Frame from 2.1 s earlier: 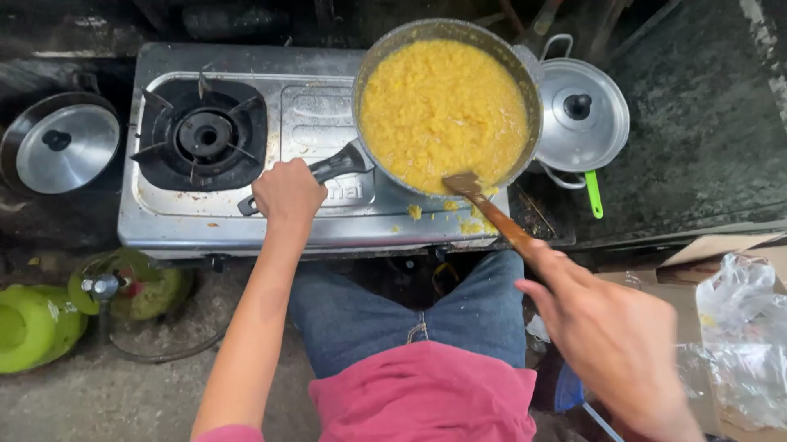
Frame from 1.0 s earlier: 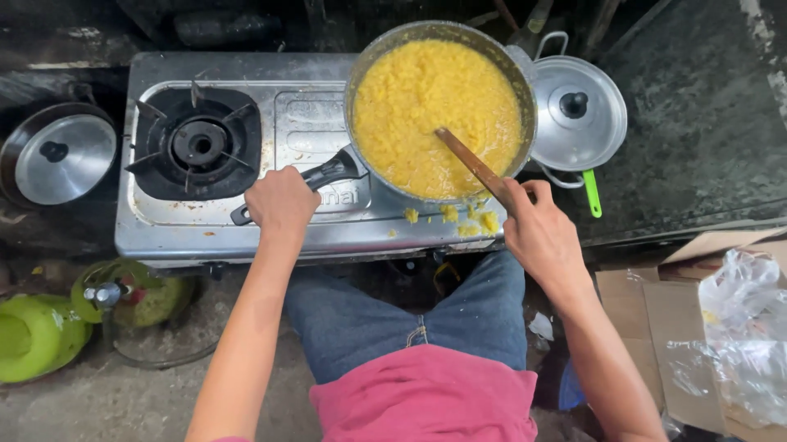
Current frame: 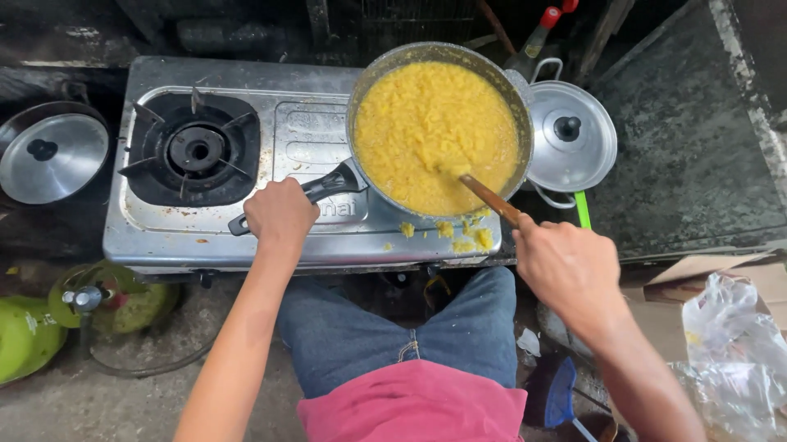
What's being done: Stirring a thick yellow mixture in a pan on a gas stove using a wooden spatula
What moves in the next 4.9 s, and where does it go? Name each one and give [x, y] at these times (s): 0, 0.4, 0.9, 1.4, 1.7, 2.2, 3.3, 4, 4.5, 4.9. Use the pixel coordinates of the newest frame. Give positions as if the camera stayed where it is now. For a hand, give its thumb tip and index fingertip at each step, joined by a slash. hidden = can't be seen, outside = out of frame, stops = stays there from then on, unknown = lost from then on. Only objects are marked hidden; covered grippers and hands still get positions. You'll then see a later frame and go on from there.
wooden spatula: [489, 198] [480, 156] [515, 212] [477, 145] [514, 169] [493, 174] [442, 161] [472, 213] [462, 164] [459, 212]
right hand: [520, 233]/[531, 230] [500, 180]/[515, 147] [554, 243]/[575, 228] [487, 165]/[509, 128] [549, 199]/[565, 150] [516, 198]/[535, 157] [458, 193]/[470, 161] [507, 256]/[509, 236] [482, 187]/[490, 152] [487, 249]/[482, 214]

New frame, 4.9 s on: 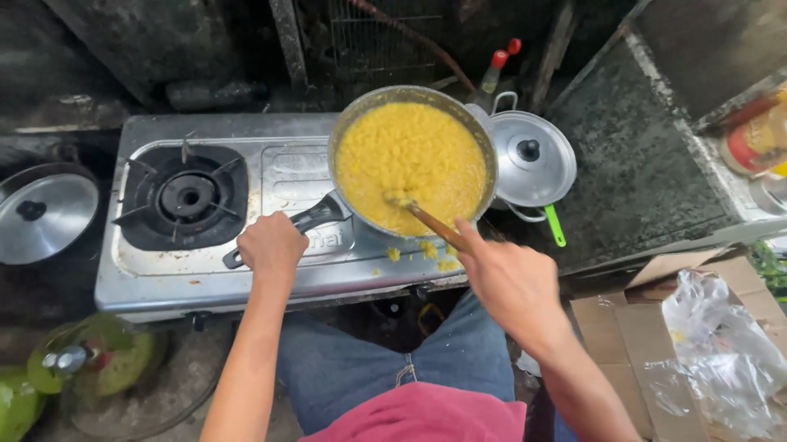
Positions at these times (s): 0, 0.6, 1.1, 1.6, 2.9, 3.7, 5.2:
wooden spatula: [438, 227] [473, 201] [459, 178] [482, 230] [437, 249] [454, 240] [487, 215]
right hand: [466, 258]/[459, 227] [507, 228]/[510, 196] [477, 205]/[477, 173] [524, 271]/[517, 221] [478, 307]/[456, 287] [497, 284]/[475, 255] [537, 259]/[540, 213]

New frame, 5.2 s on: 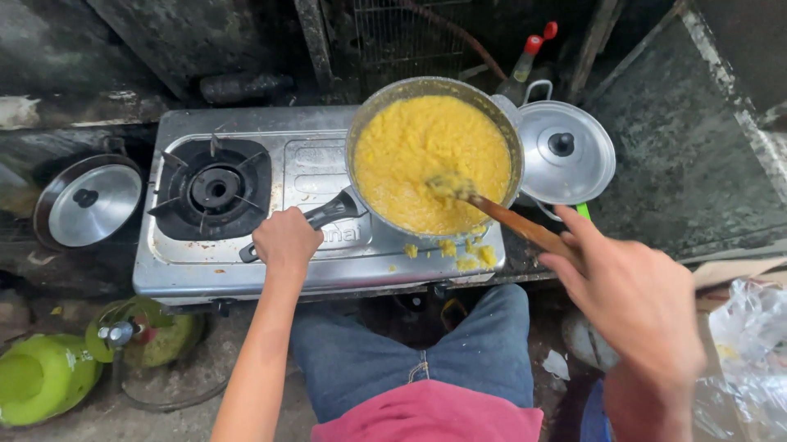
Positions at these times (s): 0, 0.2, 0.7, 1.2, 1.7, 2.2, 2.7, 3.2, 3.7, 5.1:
wooden spatula: [504, 216] [499, 216] [482, 210] [441, 184] [472, 217] [509, 248] [466, 197] [481, 184] [508, 235] [462, 202]
right hand: [556, 265]/[562, 216] [534, 257]/[543, 233] [515, 256]/[519, 225] [453, 217]/[455, 194] [502, 254]/[502, 232] [554, 305]/[567, 249] [482, 227]/[491, 197] [491, 213]/[496, 177] [543, 290]/[553, 232] [482, 240]/[487, 201]

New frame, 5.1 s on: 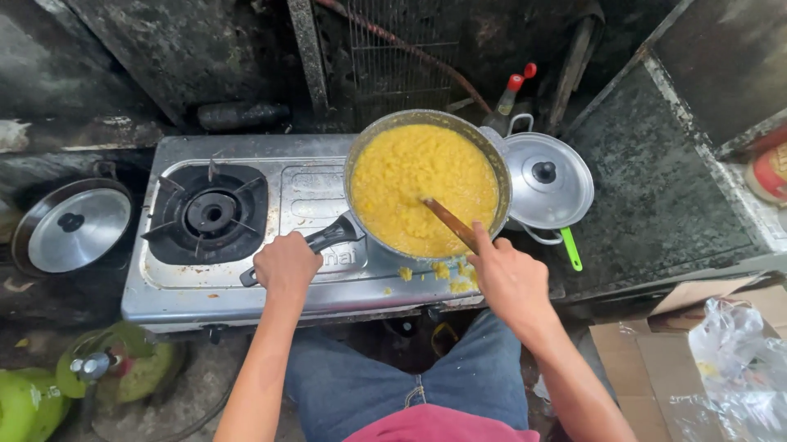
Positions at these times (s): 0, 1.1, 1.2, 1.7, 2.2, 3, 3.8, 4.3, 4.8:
wooden spatula: [454, 223] [501, 260] [518, 275] [455, 202] [468, 216] [476, 227] [430, 219] [481, 274] [462, 203]
right hand: [474, 260]/[478, 222] [546, 315]/[565, 246] [560, 333]/[585, 255] [467, 220]/[486, 178] [488, 241]/[490, 209] [529, 282]/[527, 248] [482, 282]/[485, 253] [529, 339]/[536, 296] [490, 226]/[494, 226]

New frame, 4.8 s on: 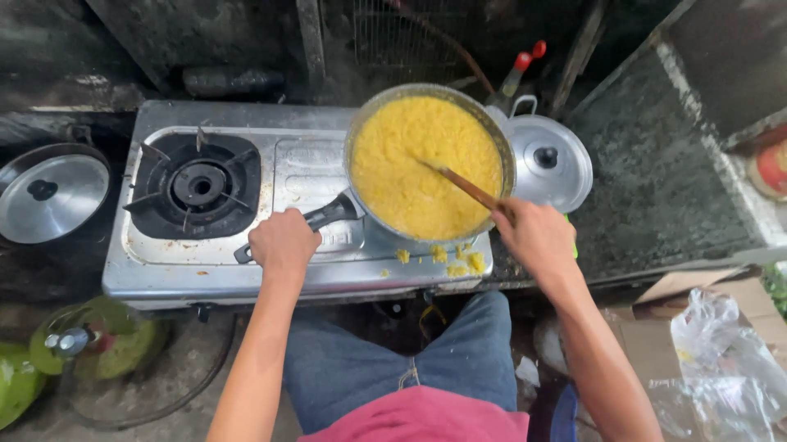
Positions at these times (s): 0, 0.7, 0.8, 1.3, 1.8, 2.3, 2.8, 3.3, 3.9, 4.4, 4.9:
wooden spatula: [469, 188] [463, 210] [458, 195] [490, 219] [485, 196] [524, 216] [504, 238] [461, 197] [491, 194] [510, 250] [466, 230]
right hand: [496, 213]/[500, 212] [469, 248]/[484, 227] [461, 222]/[474, 192] [521, 264]/[523, 219] [492, 216]/[520, 190] [543, 248]/[579, 213] [534, 285]/[560, 226] [460, 241]/[477, 188] [501, 226]/[527, 171] [547, 298]/[577, 231] [487, 265]/[489, 216]

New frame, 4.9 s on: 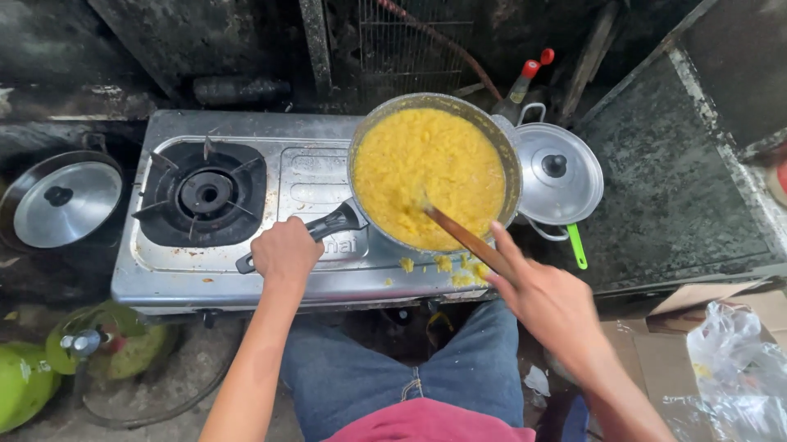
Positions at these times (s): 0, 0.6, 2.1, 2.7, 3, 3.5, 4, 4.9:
wooden spatula: [469, 241] [471, 209] [477, 213] [517, 264] [467, 207] [524, 246] [474, 189] [470, 218]
right hand: [490, 277]/[492, 227] [480, 246]/[490, 193] [490, 240]/[504, 201] [552, 325]/[563, 267] [479, 238]/[494, 195] [572, 304]/[578, 244] [519, 218]/[511, 175] [515, 249]/[513, 209]

